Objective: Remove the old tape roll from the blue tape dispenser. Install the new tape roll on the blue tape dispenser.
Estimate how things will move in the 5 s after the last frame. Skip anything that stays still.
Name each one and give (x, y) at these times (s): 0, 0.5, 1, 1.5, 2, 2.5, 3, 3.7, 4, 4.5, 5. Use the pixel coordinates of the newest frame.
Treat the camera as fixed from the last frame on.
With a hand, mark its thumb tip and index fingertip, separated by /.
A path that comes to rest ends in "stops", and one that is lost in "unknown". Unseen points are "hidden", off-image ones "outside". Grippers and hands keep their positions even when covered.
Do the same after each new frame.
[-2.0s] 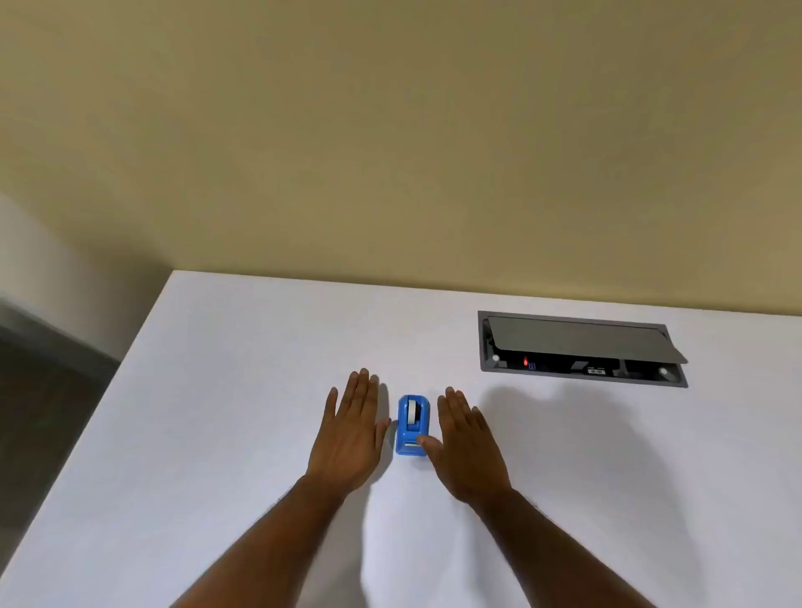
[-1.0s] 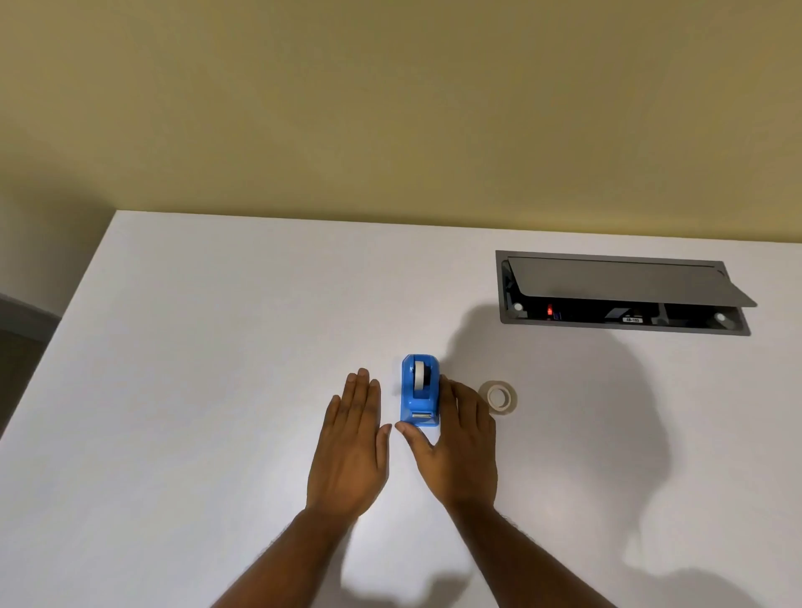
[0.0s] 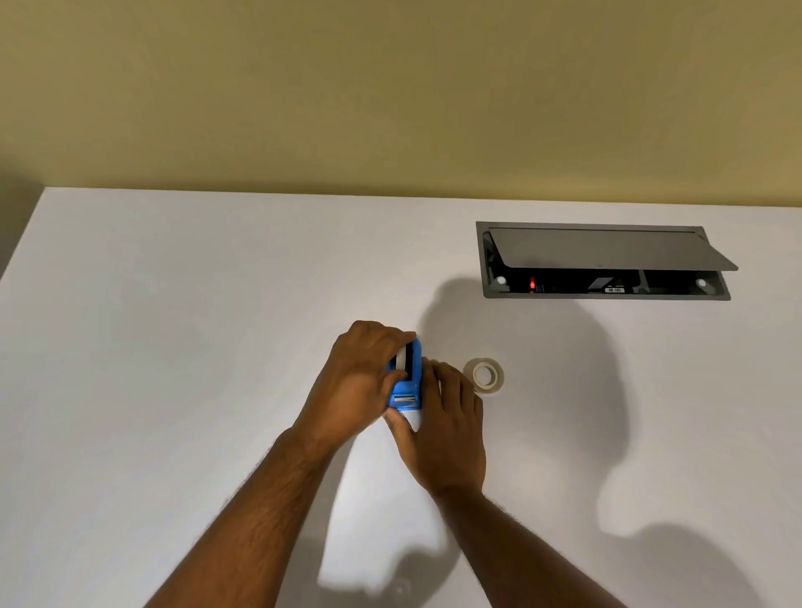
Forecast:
thin white tape roll: (401, 359) (400, 354) (403, 351) (403, 356) (404, 365) (360, 363) (316, 371) (312, 373) stops
black tape spindle: hidden hidden hidden (414, 357) (414, 362) (425, 356) (430, 365) (426, 370) (419, 368) (415, 371) (412, 374)
left hand: (405, 373)/(404, 337) (401, 365)/(403, 336) (407, 364)/(409, 332) (403, 375)/(406, 330) (411, 381)/(406, 336) (370, 378)/(365, 335) (329, 384)/(313, 355) (337, 371)/(314, 343) (377, 366)/(364, 333) (403, 384)/(412, 354) (399, 384)/(404, 359)
right hand: (389, 405)/(424, 366) (388, 405)/(425, 366) (386, 405)/(422, 366) (444, 378)/(441, 348) (422, 372)/(415, 348) (438, 369)/(432, 343) (441, 376)/(437, 350) (437, 383)/(435, 354) (432, 380)/(429, 353) (430, 382)/(424, 357) (473, 389)/(498, 363)

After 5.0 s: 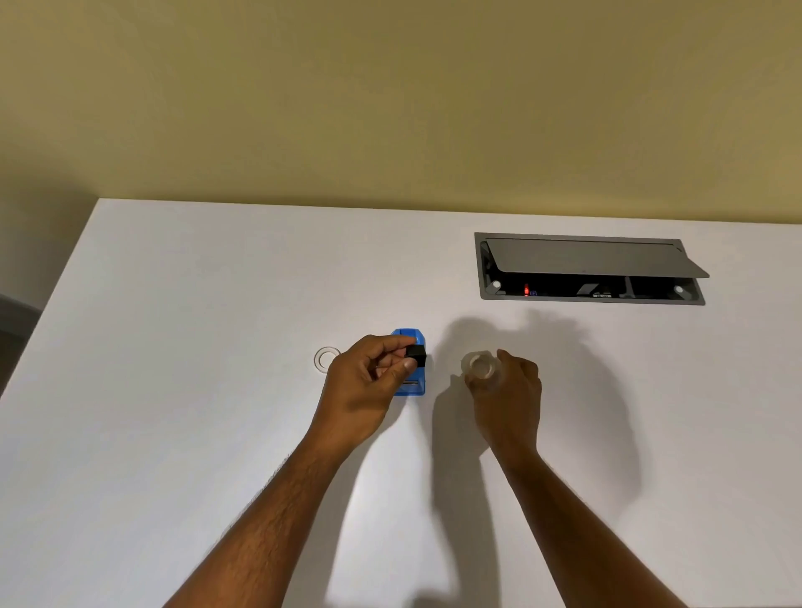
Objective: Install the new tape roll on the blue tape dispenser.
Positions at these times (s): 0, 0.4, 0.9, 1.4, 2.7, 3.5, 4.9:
thick beige tape roll: (480, 367) (481, 365) (453, 362) (429, 360) (411, 353) (406, 345) (406, 341)
left hand: (405, 364)/(409, 343) (407, 363)/(408, 341) (410, 364)/(412, 343) (410, 362)/(415, 338) (401, 356)/(400, 342) (396, 343)/(394, 325) (408, 348)/(412, 329)
right hand: (470, 377)/(493, 355) (475, 382)/(482, 355) (444, 376)/(462, 345) (419, 380)/(428, 341) (407, 369)/(404, 329) (408, 349)/(404, 329) (419, 369)/(408, 335)

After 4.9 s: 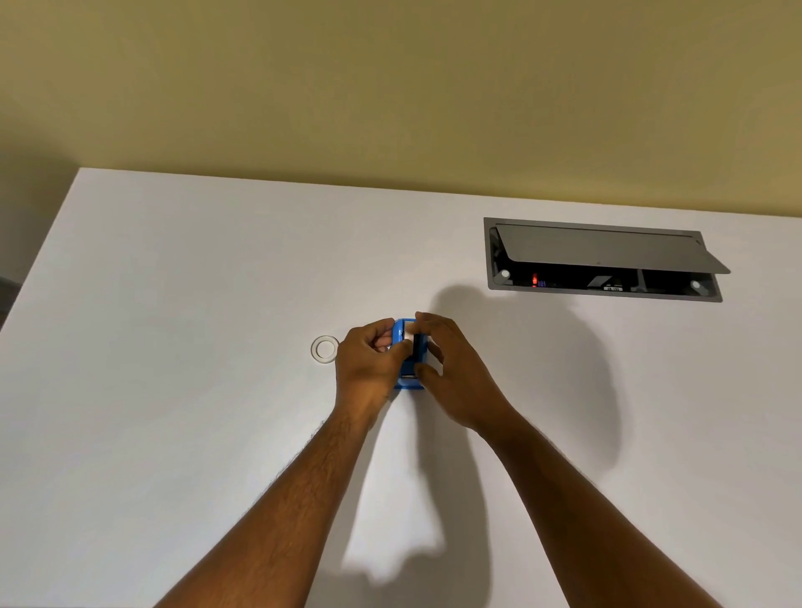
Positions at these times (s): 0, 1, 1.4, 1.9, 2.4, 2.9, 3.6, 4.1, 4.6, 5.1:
left hand: (411, 341)/(417, 322) (414, 339)/(418, 324) (411, 339)/(407, 321) (409, 340)/(409, 326) (412, 341)/(395, 321) (410, 342)/(395, 322) (393, 343)/(400, 317) stops
right hand: (421, 363)/(411, 326) (425, 358)/(416, 322) (428, 346)/(420, 312) (421, 350)/(413, 333) (424, 335)/(417, 332) (423, 335)/(419, 341) (422, 361)/(416, 360) (427, 373)/(419, 369) (416, 360)/(414, 368) (412, 378)/(413, 383)

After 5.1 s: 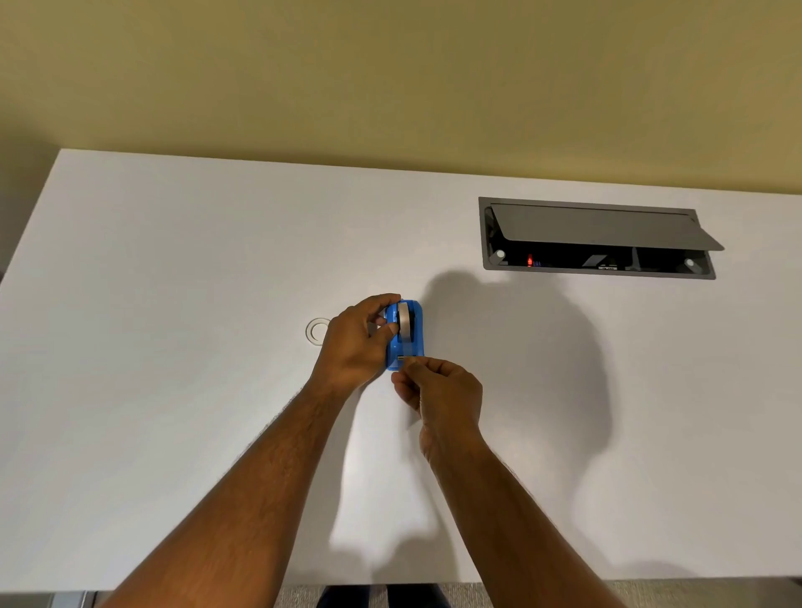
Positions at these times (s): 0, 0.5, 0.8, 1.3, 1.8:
right hand: (407, 358)/(409, 363) (405, 367)/(405, 370) (411, 365)/(407, 371) (413, 362)/(411, 383) (410, 363)/(423, 379)

